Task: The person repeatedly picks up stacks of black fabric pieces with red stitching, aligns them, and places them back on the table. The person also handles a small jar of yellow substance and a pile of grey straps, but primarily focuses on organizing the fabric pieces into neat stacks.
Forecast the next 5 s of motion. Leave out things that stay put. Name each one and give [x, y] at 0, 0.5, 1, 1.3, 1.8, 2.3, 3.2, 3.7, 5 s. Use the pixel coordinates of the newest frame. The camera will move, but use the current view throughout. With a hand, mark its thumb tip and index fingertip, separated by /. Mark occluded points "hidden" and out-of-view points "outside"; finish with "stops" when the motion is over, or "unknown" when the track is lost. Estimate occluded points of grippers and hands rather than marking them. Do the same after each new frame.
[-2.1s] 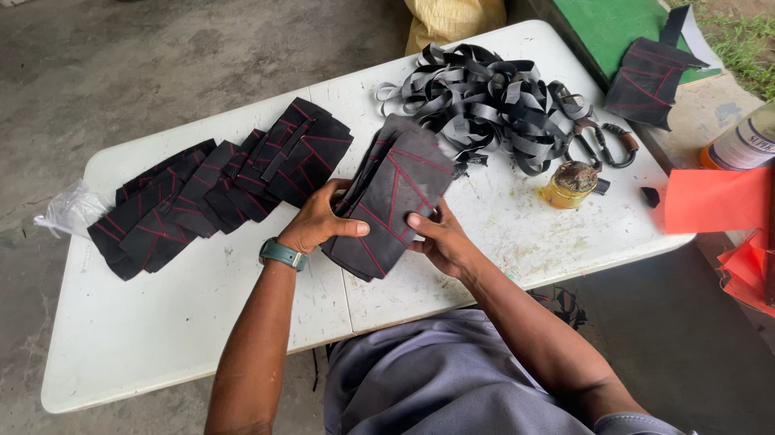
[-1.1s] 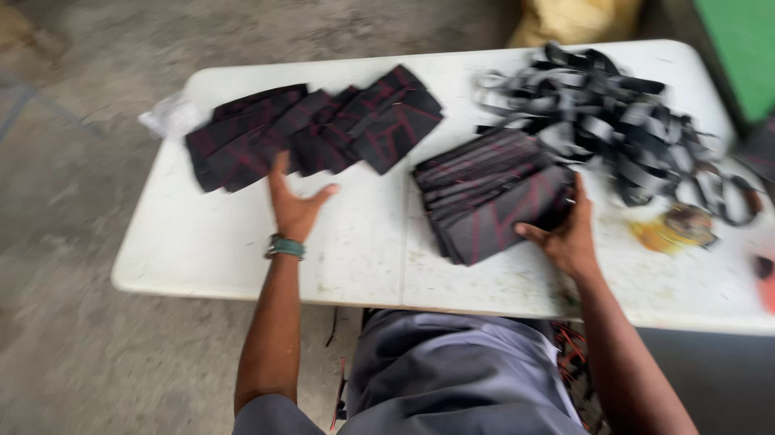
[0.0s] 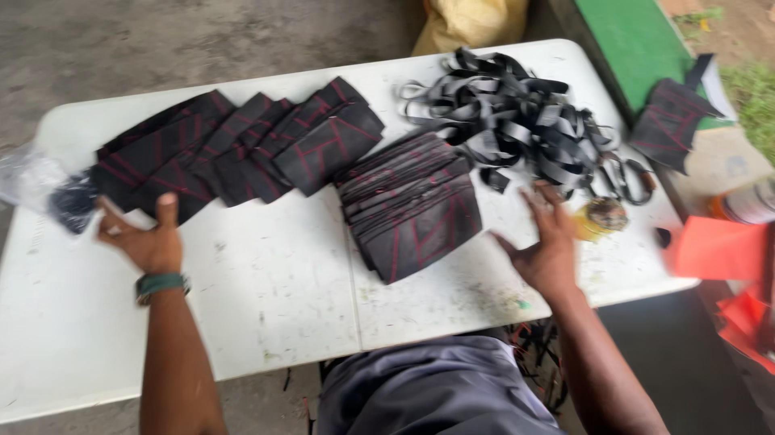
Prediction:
small stack of black fabric pieces with red stitching: hidden hidden hidden hidden [440, 223] [458, 227] [439, 253] [441, 250] [402, 234]
small glass jar of yellow substance: [596, 221] [563, 249] [551, 268] [547, 240] [600, 256] stops
round stained jar lid: [607, 214] [594, 243] outside [636, 267] [683, 275] stops
left hand: [174, 201]/[100, 199] [567, 317]/[544, 244] [564, 299]/[543, 259] [543, 263]/[522, 215] [432, 247]/[416, 199] [454, 265]/[430, 234] [453, 301]/[437, 252] [458, 302]/[442, 262] [387, 245]/[398, 242]
right hand: [491, 238]/[525, 186] [573, 242]/[586, 222] [713, 249]/[717, 215] [596, 262]/[644, 219] [498, 308]/[512, 260] [479, 276]/[503, 209] [456, 274]/[451, 247] [459, 279]/[458, 243] [522, 250]/[531, 222]

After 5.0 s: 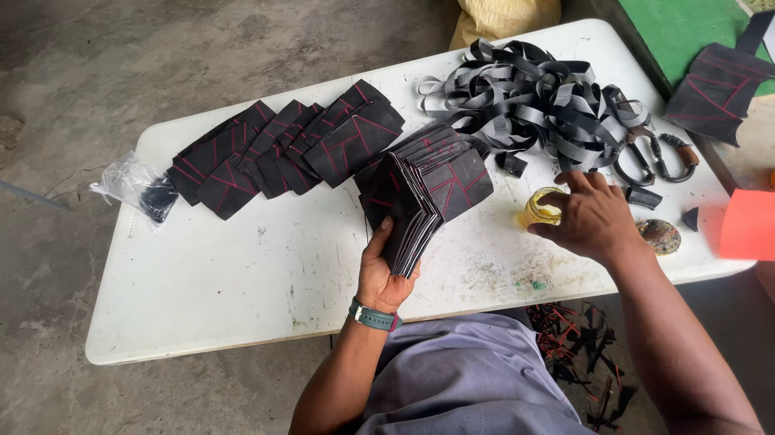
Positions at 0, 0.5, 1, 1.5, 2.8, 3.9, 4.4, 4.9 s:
small stack of black fabric pieces with red stitching: [401, 211] [397, 212] [390, 206] [408, 210] [411, 214] [407, 215] [425, 217] [423, 220]
left hand: [387, 221]/[396, 218] [383, 221]/[392, 217] [400, 223]/[396, 205] [406, 213]/[416, 214] [402, 218]/[413, 214] [396, 216]/[406, 215] [411, 218]/[423, 215] [413, 220]/[427, 217]
right hand: [529, 232]/[542, 205] [528, 237]/[541, 215] [544, 242]/[552, 215] [543, 263]/[527, 216] [487, 249]/[473, 207] [543, 234]/[542, 204] [513, 277]/[494, 225] [504, 253]/[478, 208]

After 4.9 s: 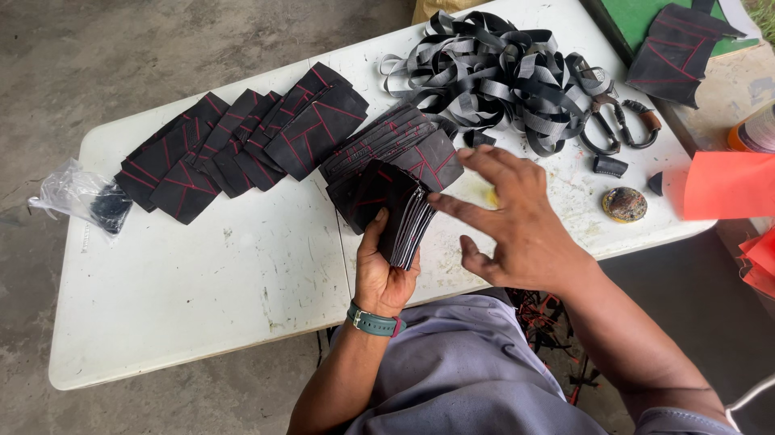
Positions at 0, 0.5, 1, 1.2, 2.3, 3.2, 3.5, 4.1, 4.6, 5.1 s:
left hand: [379, 212]/[394, 208] [378, 214]/[390, 210] [376, 213]/[387, 209] [367, 212]/[378, 209] [372, 213]/[382, 210] [381, 217]/[393, 214] [379, 217]/[392, 213] stops
right hand: [470, 238]/[438, 195] [469, 234]/[439, 195] [475, 243]/[450, 206] [525, 210]/[514, 176] [544, 226]/[532, 195] [477, 245]/[443, 198] [473, 241]/[439, 200] [471, 245]/[439, 202] [466, 254]/[433, 206] [466, 244]/[440, 204]

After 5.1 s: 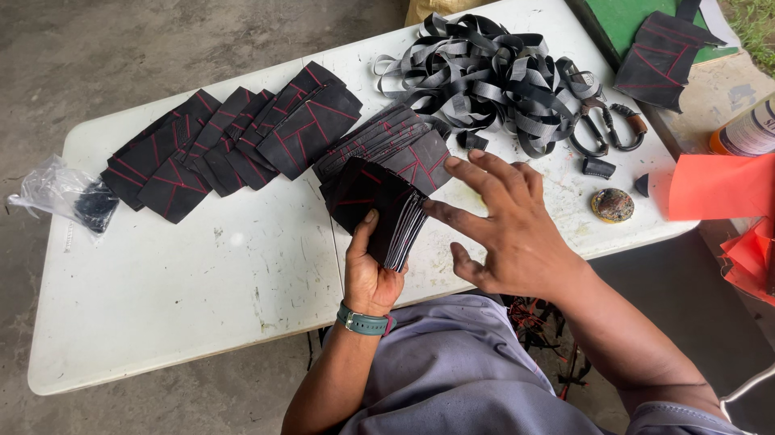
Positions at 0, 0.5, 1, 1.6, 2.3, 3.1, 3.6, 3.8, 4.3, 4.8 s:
small stack of black fabric pieces with red stitching: [378, 209] [380, 214] [383, 213] [403, 216] [393, 218] [391, 213] [286, 243] [249, 263] [179, 284] [133, 304]
left hand: [372, 213]/[383, 207] [364, 218]/[374, 213] [368, 219]/[376, 214] [386, 218]/[396, 216] [380, 220]/[391, 214] [376, 212]/[390, 212] [327, 268]/[323, 245] [284, 284]/[278, 249] [214, 284]/[222, 268] [174, 296]/[181, 280]
right hand: [460, 241]/[435, 201] [513, 218]/[503, 191] [521, 218]/[502, 196] [507, 271]/[476, 222] [472, 241]/[438, 195] [477, 255]/[447, 219] [484, 250]/[479, 192] [466, 256]/[461, 198] [457, 257]/[454, 198] [453, 254]/[450, 195]

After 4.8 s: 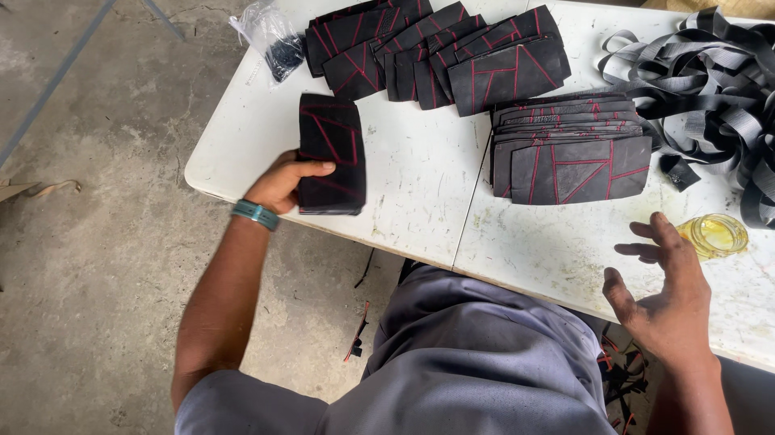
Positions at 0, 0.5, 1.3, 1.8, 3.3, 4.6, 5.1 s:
small stack of black fabric pieces with red stitching: [332, 155] [264, 173] [339, 184] stops
small stack of black fabric pieces with red stitching: hidden hidden [601, 178] [564, 216] [571, 209] [571, 236] [513, 197]
left hand: [329, 166]/[334, 155] [264, 199]/[231, 158] [578, 184]/[581, 135] [502, 154]/[511, 180] [540, 254]/[548, 217] [531, 256]/[529, 235] [518, 255]/[513, 235]
right hand: [610, 274]/[658, 214] [597, 278]/[640, 216] [619, 279]/[704, 228] [587, 242]/[674, 191] [587, 250]/[658, 177] [681, 282]/[681, 242] [719, 297]/[729, 258]

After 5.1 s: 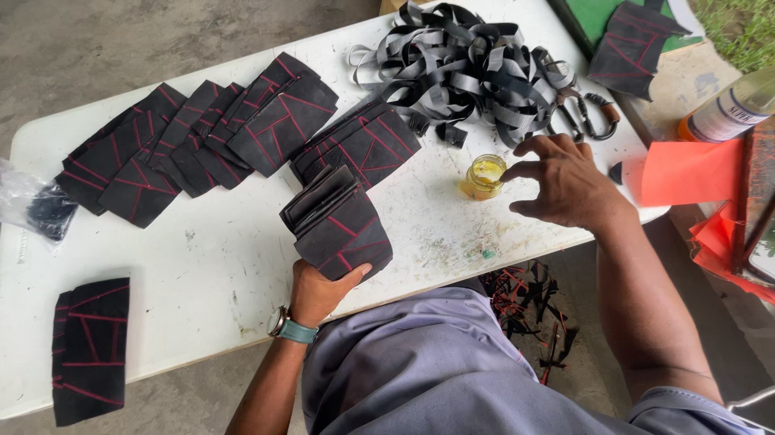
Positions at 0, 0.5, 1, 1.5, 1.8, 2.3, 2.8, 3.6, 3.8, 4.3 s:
small stack of black fabric pieces with red stitching: [337, 224] [353, 248] [372, 206] [371, 204] [373, 206] [365, 206] [356, 211] [370, 211] [370, 211] [363, 216]
left hand: [370, 268]/[357, 253] [368, 274]/[359, 256] [362, 210]/[373, 199] [362, 207]/[377, 197] [361, 207]/[378, 199] [351, 213]/[365, 201] [343, 217]/[355, 208] [360, 211]/[374, 202] [360, 211]/[372, 202] [353, 217]/[362, 208]
right hand: [514, 211]/[502, 179] [515, 208]/[503, 181] [477, 252]/[449, 193] [454, 241]/[435, 188] [454, 236]/[435, 186] [474, 223]/[461, 173] [501, 204]/[483, 178] [459, 240]/[425, 195] [462, 234]/[431, 189] [509, 188]/[500, 176]

